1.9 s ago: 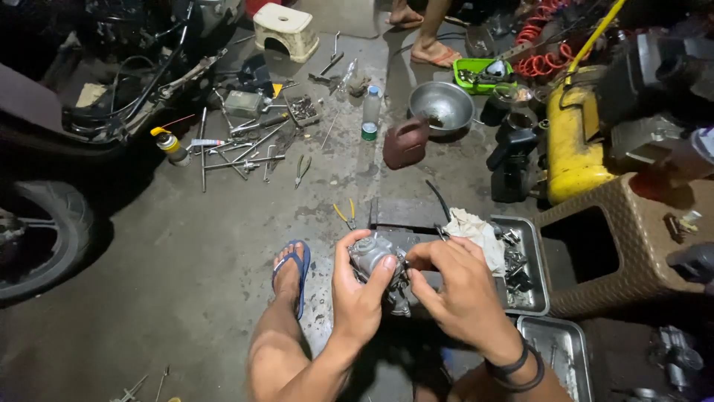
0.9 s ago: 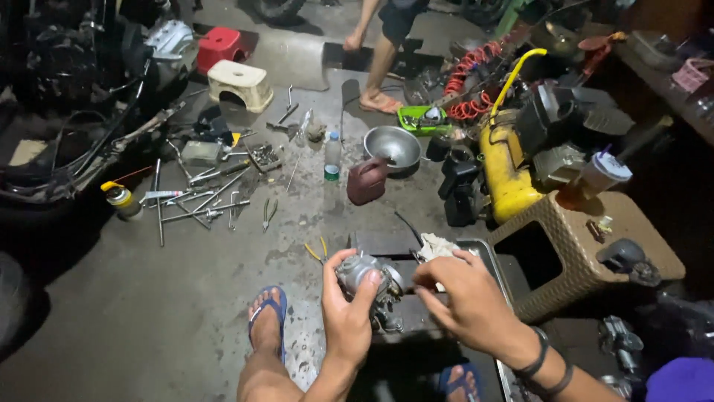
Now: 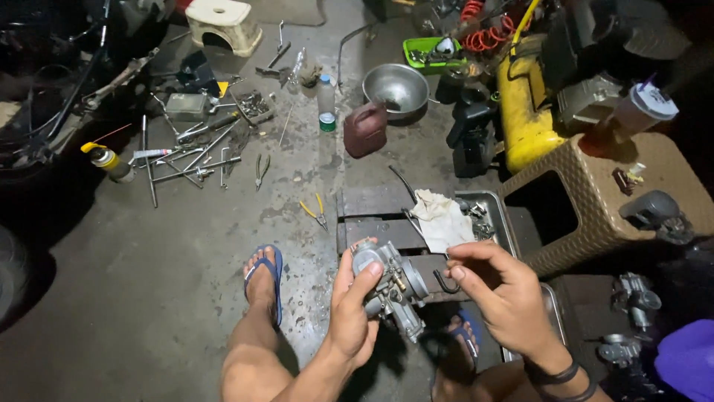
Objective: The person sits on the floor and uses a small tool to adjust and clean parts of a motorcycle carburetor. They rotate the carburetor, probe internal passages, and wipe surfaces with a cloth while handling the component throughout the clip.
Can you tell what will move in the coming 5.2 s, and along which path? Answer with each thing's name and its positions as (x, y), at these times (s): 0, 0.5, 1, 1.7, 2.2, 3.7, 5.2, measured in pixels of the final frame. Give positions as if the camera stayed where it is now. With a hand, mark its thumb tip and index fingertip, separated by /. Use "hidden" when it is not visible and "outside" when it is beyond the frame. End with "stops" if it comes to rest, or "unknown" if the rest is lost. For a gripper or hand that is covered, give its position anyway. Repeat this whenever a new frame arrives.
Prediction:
thin needle-like pick: (451, 266) (430, 278) (423, 280) (414, 288) (412, 297) (406, 298) hidden
left hand: (377, 265)/(375, 242) (385, 274)/(378, 244) (384, 272)/(376, 247) (382, 272)/(373, 248) (374, 268)/(371, 247) (371, 266)/(367, 251) (367, 262)/(357, 245)
right hand: (456, 271)/(450, 252) (443, 285)/(438, 277) (432, 284)/(434, 277) (419, 296)/(423, 291) (418, 301)/(429, 303) (423, 292)/(415, 297) (416, 293)/(422, 295)

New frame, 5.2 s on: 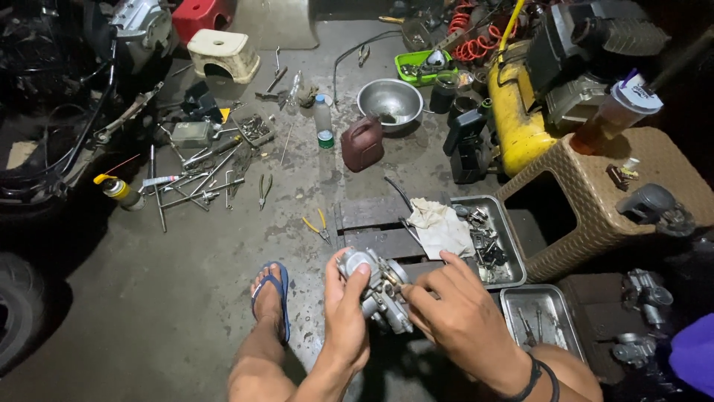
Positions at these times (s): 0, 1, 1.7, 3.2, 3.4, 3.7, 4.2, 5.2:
silver metal carburetor: (376, 287) (380, 286) (380, 287) (341, 293) (339, 297) (342, 290) (349, 285) (351, 279)
thin needle-like pick: hidden hidden hidden (396, 314) (383, 325) (378, 328) hidden hidden
left hand: (361, 268)/(352, 253) (367, 268)/(358, 254) (370, 268)/(358, 253) (317, 305)/(312, 244) (314, 312)/(315, 243) (320, 295)/(314, 239) (325, 280)/(327, 233) (329, 271)/(331, 233)
right hand: (407, 296)/(413, 297) (409, 302)/(408, 294) (412, 301)/(410, 302) (411, 314)/(404, 311) (410, 328)/(392, 321) (412, 338)/(388, 325) (414, 339)/(390, 319) (419, 310)/(395, 314)

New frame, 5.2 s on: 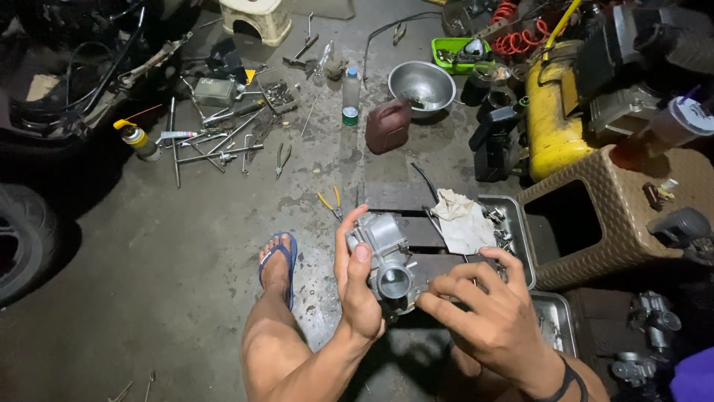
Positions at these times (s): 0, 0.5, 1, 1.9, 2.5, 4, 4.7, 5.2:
silver metal carburetor: (384, 259) (386, 264) (384, 264) (381, 268) (380, 279) (387, 274) (387, 273) (380, 270)
thin needle-like pick: hidden hidden hidden (435, 312) (419, 317) (418, 316) (419, 315) (454, 280)
left hand: (364, 247)/(365, 210) (368, 259)/(365, 214) (366, 257)/(365, 213) (356, 265)/(361, 216) (357, 287)/(356, 222) (369, 277)/(364, 220) (368, 275)/(363, 221) (358, 273)/(354, 220)
right hand: (453, 300)/(425, 300) (444, 305)/(422, 302) (439, 312)/(420, 305) (454, 310)/(447, 306) (449, 321)/(431, 314) (446, 312)/(430, 310) (449, 311)/(432, 310) (477, 280)/(464, 276)

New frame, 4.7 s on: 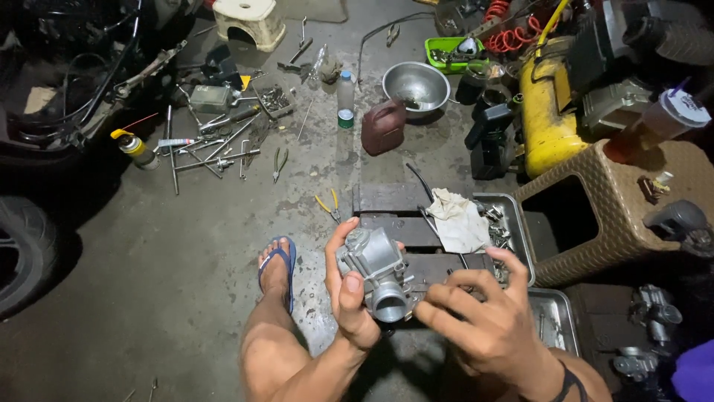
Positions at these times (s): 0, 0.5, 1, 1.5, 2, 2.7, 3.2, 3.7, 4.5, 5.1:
silver metal carburetor: (377, 274) (370, 271) (366, 288) (366, 264) (367, 264) (384, 279) stops
thin needle-like pick: (409, 315) (446, 279) (455, 268) (460, 275) (447, 294) (415, 299) (429, 297) (422, 308) stops
left hand: (357, 276)/(353, 223) (347, 275)/(345, 222) (346, 309)/(338, 240) (341, 258)/(335, 213) (342, 252)/(345, 215) (358, 274)/(374, 225) (361, 255)/(384, 226) (370, 276)/(376, 229) (367, 280)/(369, 230) (366, 282)/(367, 230)
right hand: (438, 310)/(423, 309) (469, 278)/(455, 274) (473, 268)/(467, 261) (477, 271)/(472, 276) (464, 289)/(459, 295) (432, 303)/(426, 300) (440, 296)/(445, 292) (431, 302)/(441, 303) (427, 299)/(441, 305) (428, 296)/(436, 304)

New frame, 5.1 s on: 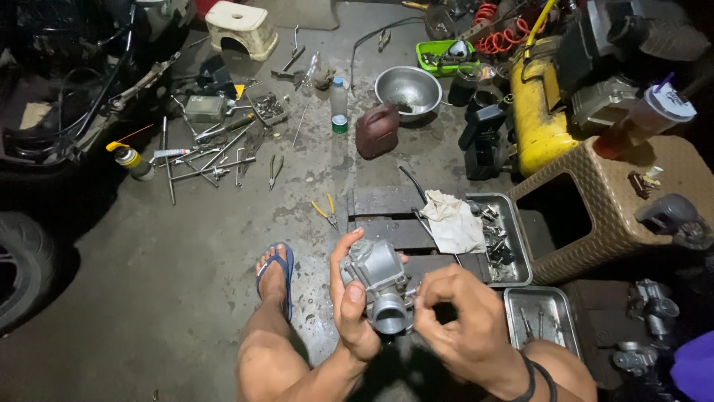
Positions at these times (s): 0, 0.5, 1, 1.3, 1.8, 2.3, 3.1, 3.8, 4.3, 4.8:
right hand: (421, 298)/(428, 305) (421, 297)/(430, 306) (422, 299)/(425, 305) (423, 301)/(430, 305) (418, 302)/(421, 309) (418, 302)/(423, 306) (415, 303)/(421, 306) (418, 295)/(424, 297) (413, 297)/(414, 299) (417, 295)/(423, 296)

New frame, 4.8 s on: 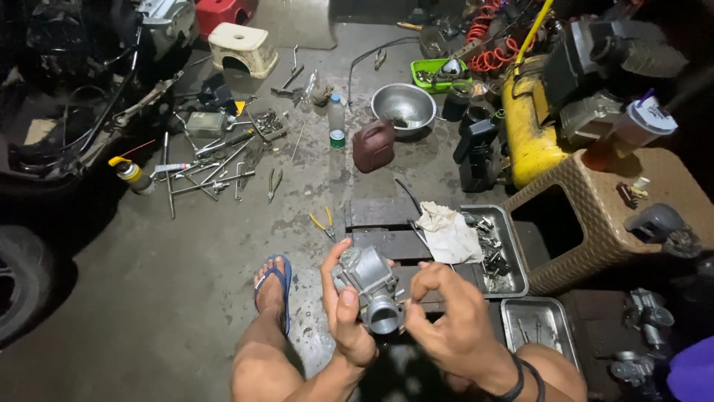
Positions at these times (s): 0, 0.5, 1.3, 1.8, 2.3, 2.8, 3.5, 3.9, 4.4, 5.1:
silver metal carburetor: (371, 288) (370, 285) (375, 285) (377, 277) (381, 290) (375, 290) (373, 296) (374, 298) (378, 304) (386, 306)
thin needle-like pick: (404, 305) (446, 301) (506, 292) (432, 273) (417, 270) (407, 283) (446, 289) (431, 291) (425, 292) (418, 292)
left hand: (352, 291)/(346, 243) (334, 266)/(354, 237) (364, 273)/(370, 257) (356, 271)/(382, 245) (346, 278)/(377, 245) (344, 285)/(375, 246) (339, 301)/(370, 243) (328, 281)/(376, 242) (328, 284)/(386, 247) (359, 296)/(385, 249)
right hand: (411, 301)/(417, 301) (455, 305)/(458, 303) (518, 293)/(513, 291) (439, 274)/(436, 264) (426, 272)/(427, 262) (419, 285)/(416, 277) (456, 284)/(450, 284) (437, 290)/(439, 290) (433, 290)/(431, 289) (428, 295)/(428, 287)

